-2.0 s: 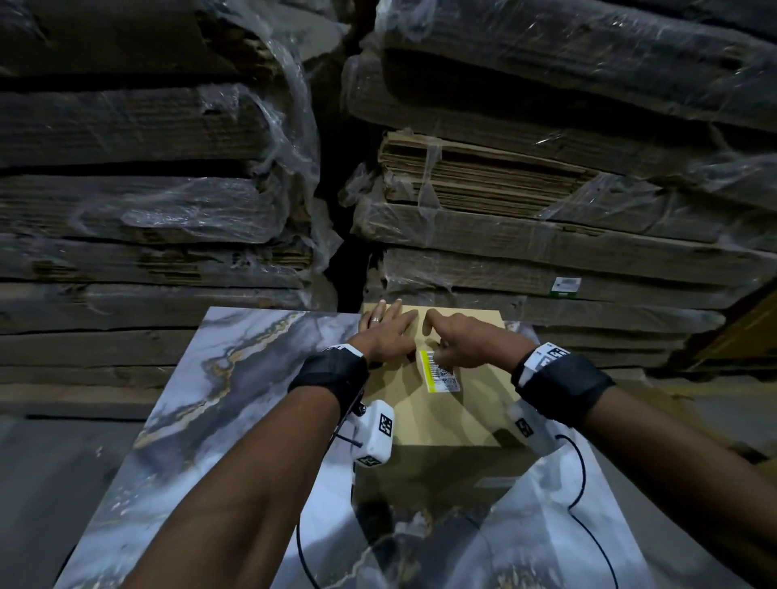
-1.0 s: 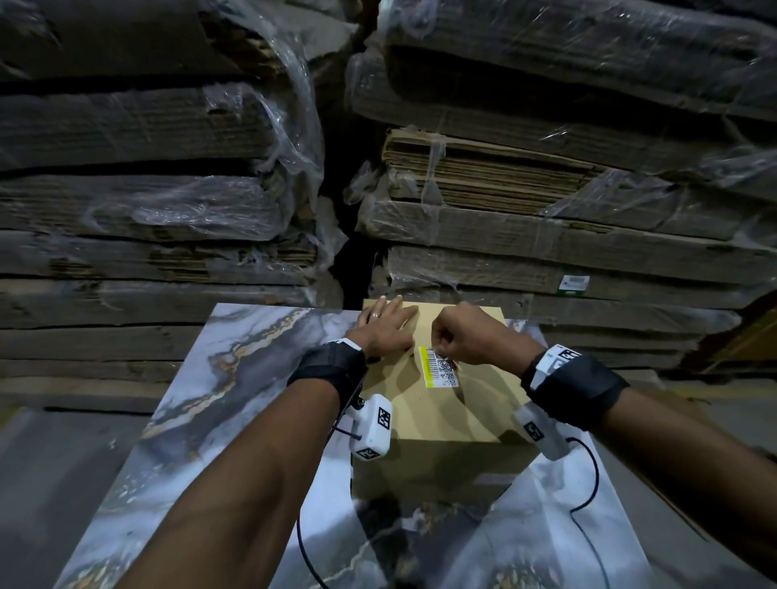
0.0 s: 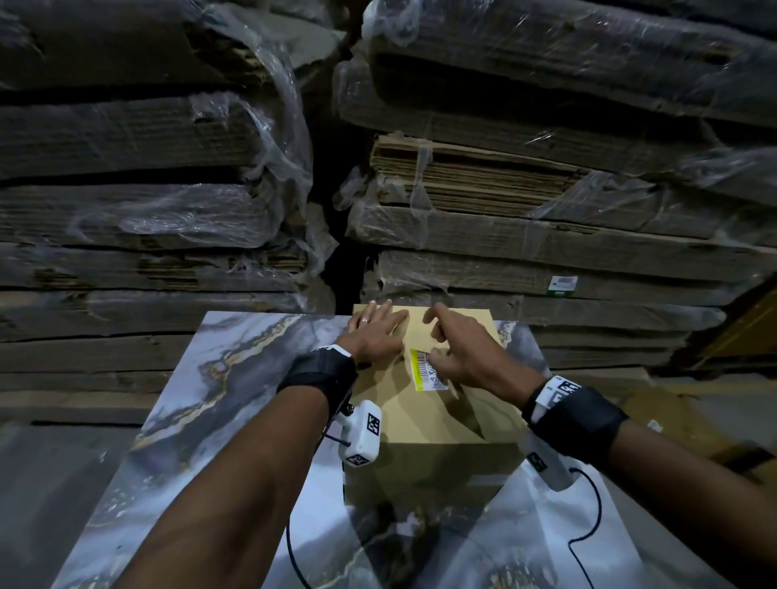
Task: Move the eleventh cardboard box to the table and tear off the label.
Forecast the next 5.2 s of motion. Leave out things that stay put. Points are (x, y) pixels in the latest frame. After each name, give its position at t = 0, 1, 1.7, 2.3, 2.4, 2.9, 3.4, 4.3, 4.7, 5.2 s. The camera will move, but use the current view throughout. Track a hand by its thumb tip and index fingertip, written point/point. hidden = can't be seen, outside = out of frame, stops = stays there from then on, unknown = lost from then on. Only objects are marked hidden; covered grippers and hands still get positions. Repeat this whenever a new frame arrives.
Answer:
white and yellow barcode label: (426, 370) (431, 376) (431, 376) (431, 379) (431, 380) (434, 384) (453, 350) (473, 320) (474, 322) (473, 329)
left hand: (399, 340)/(405, 310) (397, 346)/(403, 311) (397, 347)/(404, 311) (398, 346)/(403, 311) (398, 346)/(403, 312) (398, 345)/(404, 311) (397, 345)/(405, 312) (423, 407)/(446, 379) (432, 413)/(454, 384) (423, 409)/(449, 389)
right hand: (431, 355)/(427, 329) (438, 353)/(431, 350) (434, 355)/(427, 350) (448, 365)/(442, 364) (447, 366)/(444, 366) (455, 375)/(452, 378) (475, 351)/(474, 346) (504, 339)/(483, 332) (505, 334)/(486, 332) (504, 336)/(486, 338)

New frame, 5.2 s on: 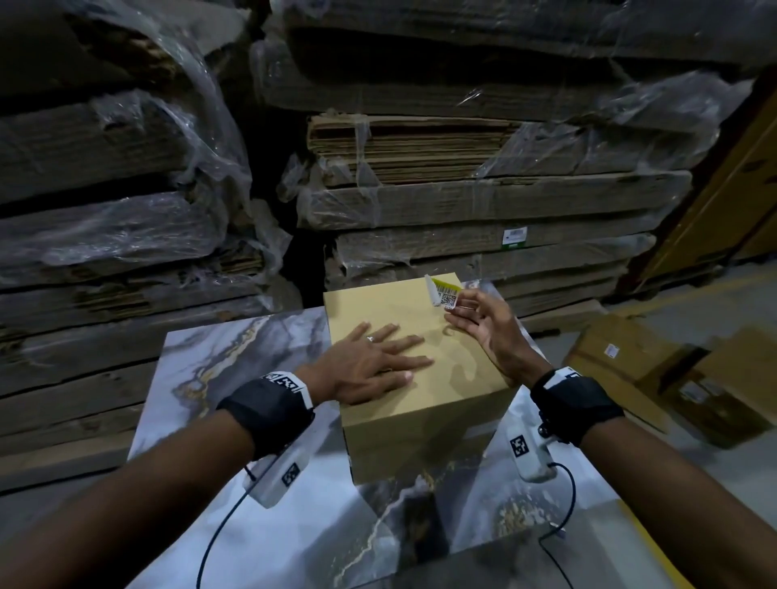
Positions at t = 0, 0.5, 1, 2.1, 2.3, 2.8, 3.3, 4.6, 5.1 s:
tan cardboard box: (413, 373) (413, 373) (413, 373) (413, 373) (413, 373) (408, 374) (373, 391) outside outside
white and yellow barcode label: (443, 293) (437, 301) (434, 304) (430, 311) (429, 310) (447, 295) (403, 321) outside hidden
left hand: (412, 376)/(432, 353) (426, 394)/(439, 358) (415, 395)/(434, 364) (414, 382)/(430, 352) (397, 370)/(400, 330) (390, 357)/(349, 329) (346, 395)/(308, 378) unknown
right hand: (473, 293)/(457, 298) (470, 299)/(452, 303) (467, 306)/(450, 306) (459, 311)/(444, 313) (459, 312)/(443, 310) (446, 341)/(461, 300) (411, 370)/(420, 321) outside outside

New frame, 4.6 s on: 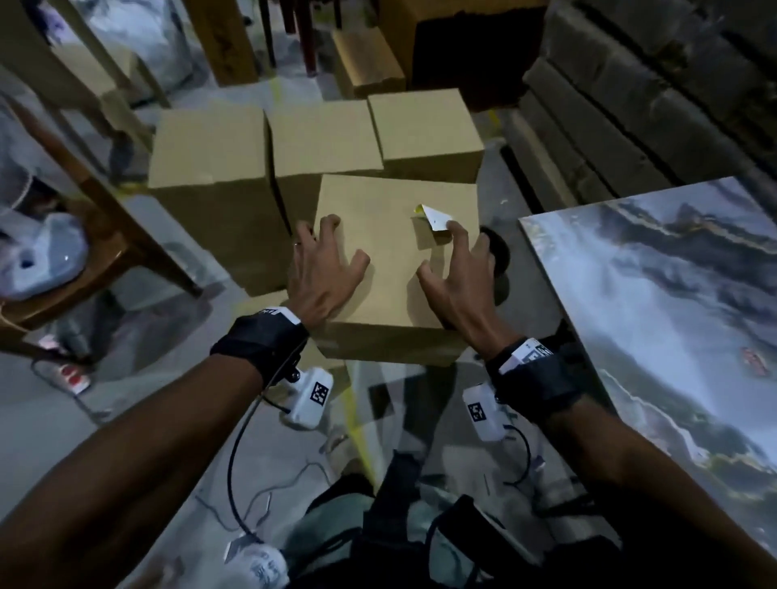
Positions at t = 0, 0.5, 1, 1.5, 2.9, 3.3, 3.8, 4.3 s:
tan cardboard box: (395, 267) (303, 306) (272, 301) (263, 305) (297, 293) (297, 293) hidden hidden
white and yellow barcode label: (433, 217) (325, 263) (292, 260) (289, 261) (462, 274) (469, 266) (479, 260) hidden
left hand: (366, 252)/(338, 224) (270, 307)/(244, 286) (235, 304)/(209, 285) (257, 304)/(233, 278) (447, 276)/(443, 261) (454, 281)/(453, 264) stops
right hand: (425, 262)/(453, 224) (324, 306)/(342, 269) (292, 302)/(309, 266) (292, 304)/(306, 266) (471, 285)/(466, 282) (468, 275)/(469, 274) (478, 267)/(475, 269) (476, 269)/(474, 270)

